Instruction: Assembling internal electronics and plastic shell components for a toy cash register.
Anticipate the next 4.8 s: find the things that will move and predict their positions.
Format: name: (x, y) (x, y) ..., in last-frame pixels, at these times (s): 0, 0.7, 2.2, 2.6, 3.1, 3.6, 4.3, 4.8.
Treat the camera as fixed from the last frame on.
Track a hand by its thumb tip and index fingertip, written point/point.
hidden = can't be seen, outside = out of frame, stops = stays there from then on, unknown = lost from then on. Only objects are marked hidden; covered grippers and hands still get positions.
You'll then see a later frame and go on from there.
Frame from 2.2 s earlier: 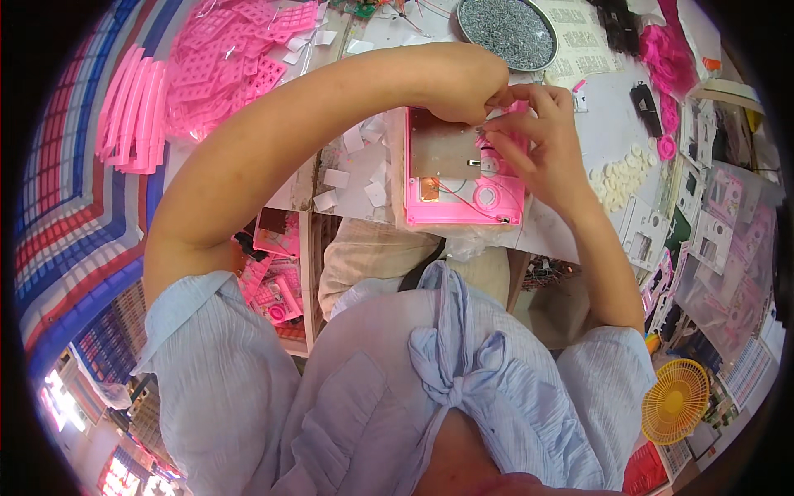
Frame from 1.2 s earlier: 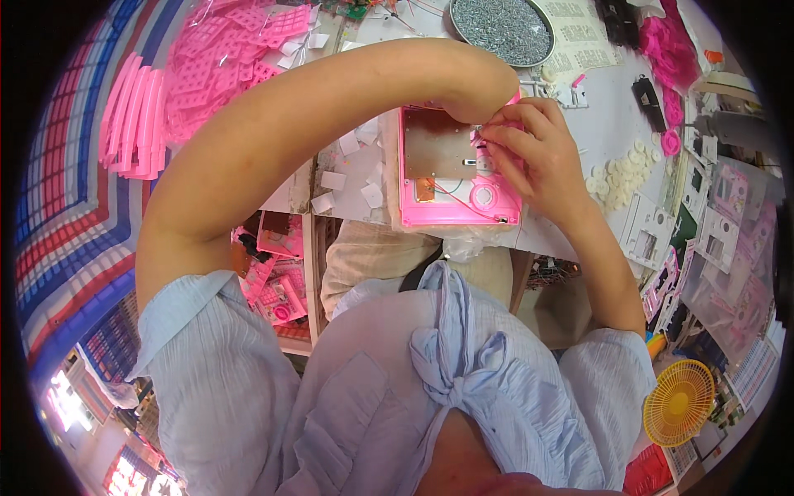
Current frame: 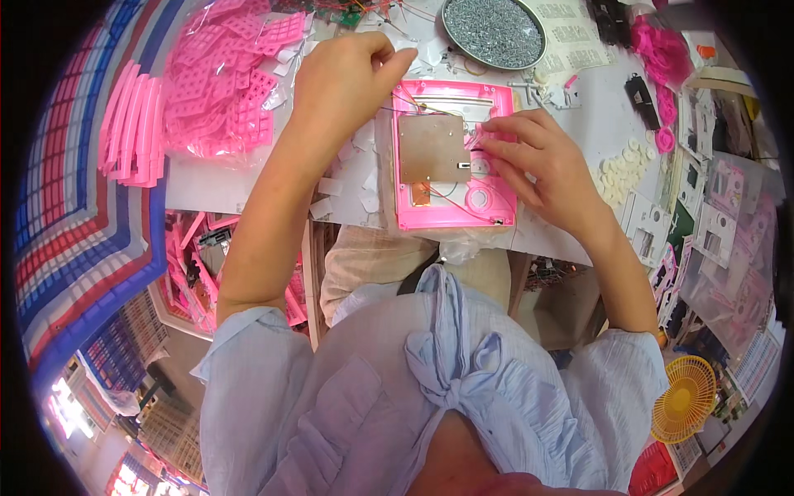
black plastic roller module: (641, 102) (641, 102) (644, 101) (646, 121) (435, 132) (449, 142) (446, 140) (448, 134)
left hand: (410, 56)/(383, 62) (420, 83)/(417, 68) (426, 133)/(429, 123) (416, 126)/(412, 118) (419, 126)/(418, 117) (413, 114)/(409, 105) (412, 117)/(413, 108) (427, 125)/(428, 114)
right hand: (500, 163)/(489, 142) (459, 94)/(456, 78) (639, 110)/(661, 86) (649, 113)/(648, 102) (502, 149)/(497, 94) (472, 138)/(477, 108) (470, 176)/(461, 116) (471, 146)/(463, 109)

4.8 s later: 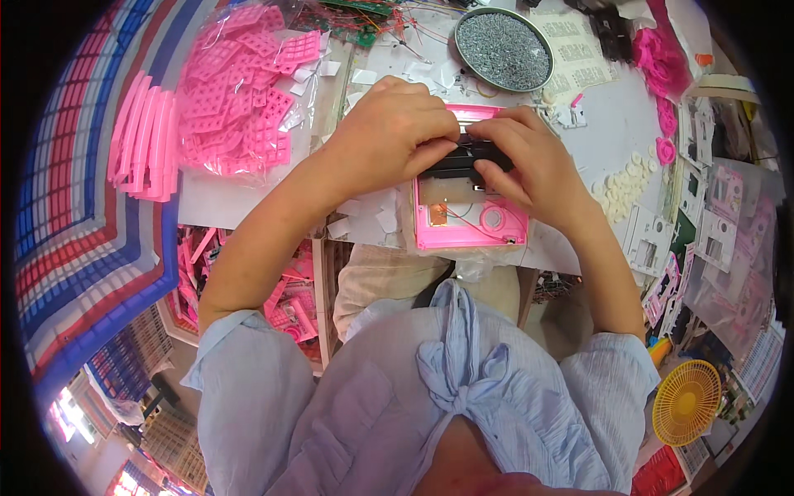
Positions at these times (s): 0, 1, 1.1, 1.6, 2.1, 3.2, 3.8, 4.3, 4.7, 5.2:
black plastic roller module: (465, 157) (457, 167) (458, 167) (460, 165) (489, 149) (489, 149) (489, 149) (464, 163) stops
gray electric screwdriver: (745, 125) (745, 125) (745, 125) (745, 125) hidden (697, 198) (685, 221) (655, 166) (641, 170) (638, 203)
left hand: (443, 147)/(444, 136) (449, 147)/(439, 140) (451, 148)/(441, 140) (456, 146)/(444, 137) (490, 50)/(485, 44) (480, 176)/(483, 167) (481, 185)/(472, 171) (455, 188)/(447, 150) (454, 189)/(452, 145) (458, 190)/(452, 154)
right hand: (485, 167)/(477, 132) (489, 181)/(474, 156) (491, 182)/(479, 158) (489, 190)/(480, 153) unknown

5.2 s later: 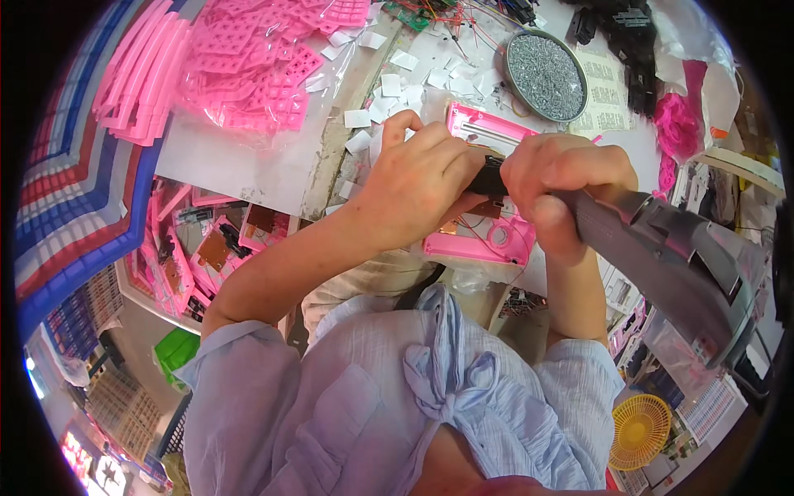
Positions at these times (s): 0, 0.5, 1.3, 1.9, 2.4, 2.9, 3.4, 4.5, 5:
black plastic roller module: (489, 176) (500, 183) (510, 134) (498, 134) (493, 133) (501, 134) (501, 134) (521, 144) (519, 141)
gray electric screwdriver: (645, 254) (697, 205) (743, 116) (743, 116) (743, 116) (686, 107) (712, 251) (654, 144) (715, 119)
left hand: (473, 200)/(480, 164) (468, 199)/(486, 162) (457, 185)/(465, 131) (465, 183)/(480, 131) (520, 66)/(513, 63) (520, 66)/(512, 66) (525, 194)/(529, 186) (502, 152)/(513, 137) (492, 145)/(511, 132)
right hand: (522, 206)/(544, 174) (636, 227)/(650, 113) (528, 116)/(526, 137) (517, 155)/(524, 126) (520, 166)/(522, 134) (670, 95)/(669, 35) (704, 266)/(711, 159) (566, 108)/(582, 101) (508, 191)/(511, 169)

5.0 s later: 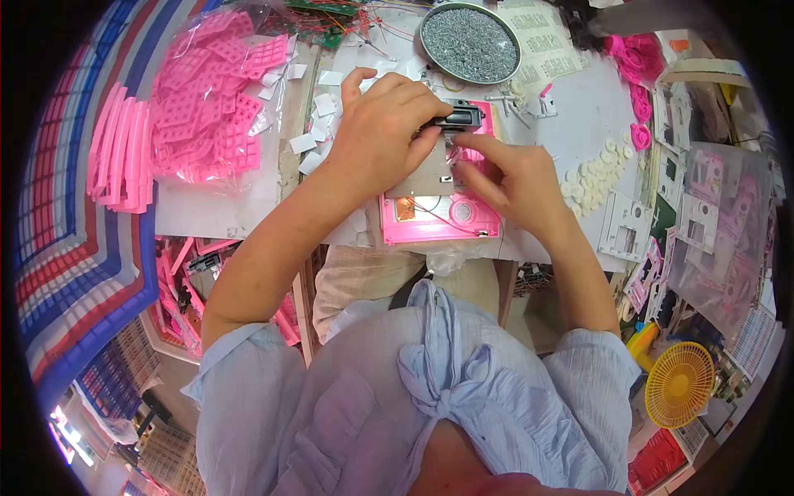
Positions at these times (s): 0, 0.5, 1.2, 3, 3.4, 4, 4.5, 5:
black plastic roller module: (454, 117) (454, 116) (429, 117) stops
gray electric screwdriver: (645, 17) (645, 17) (645, 17) hidden hidden (550, 49) (534, 44) (535, 48)
left hand: (431, 129)/(444, 111) (432, 130)/(444, 113) (415, 91)/(419, 70) (436, 213)/(440, 191) (436, 223)/(438, 199) (423, 216)/(431, 196) (430, 211)/(435, 193) (427, 209)/(432, 193)
right hand: (459, 168)/(458, 146) (465, 178)/(458, 152) (498, 176)/(480, 152) unknown

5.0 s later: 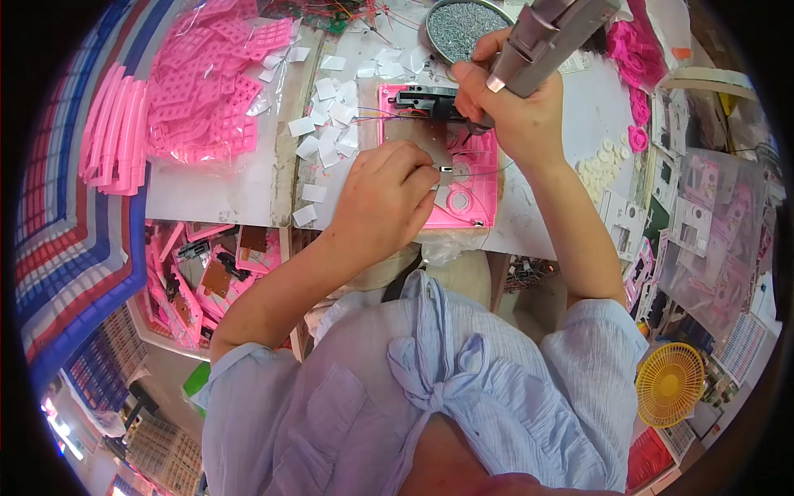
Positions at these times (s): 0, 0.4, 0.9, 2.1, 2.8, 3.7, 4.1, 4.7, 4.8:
black plastic roller module: (432, 102) (432, 102) (464, 109) hidden hidden hidden hidden hidden hidden
gray electric screwdriver: (543, 43) (532, 43) (681, 87) (674, 51) stops
magenta dial wheel: hidden hidden hidden (473, 178) (460, 168) stops
left hand: (426, 197)/(432, 180) (426, 196)/(431, 179) (455, 115)/(462, 66) (391, 243)/(394, 213) (447, 182)/(454, 147) (80, 122)/(60, 125) unknown
right hand: (458, 70)/(479, 56) (468, 64)/(471, 40) (608, 89)/(643, 54) (494, 160)/(490, 152) (469, 160)/(479, 157) (572, 200)/(574, 186) (668, 174)/(671, 166) (684, 182)/(687, 182) (684, 179)/(684, 177)

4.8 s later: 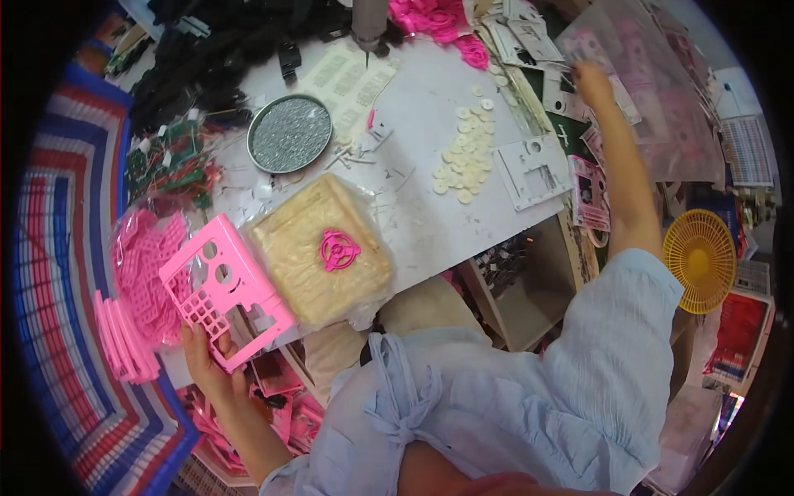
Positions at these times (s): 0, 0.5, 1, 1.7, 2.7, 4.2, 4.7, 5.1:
pink front panel with keypad holes: (226, 293) (246, 266) (267, 228) (281, 247) (281, 256) (267, 233) (298, 230) (311, 250)
Hello Kitty printed faceplate card: hidden (506, 96) (255, 276) (282, 276) (287, 285) (270, 248) hidden hidden
left hand: (194, 324)/(195, 315) (230, 311)/(214, 286) (237, 300)/(264, 261) (301, 283)/(210, 254) (306, 287)/(224, 261) (226, 268)/(245, 273) (240, 294)/(237, 265) (296, 324)/(294, 290)
right hand: (575, 72)/(575, 69) (538, 69)/(536, 59) (288, 301)/(252, 262) (301, 293)/(277, 226) (302, 303)/(273, 240) (329, 281)/(310, 249) (359, 227)/(333, 199) (354, 232)/(317, 181)

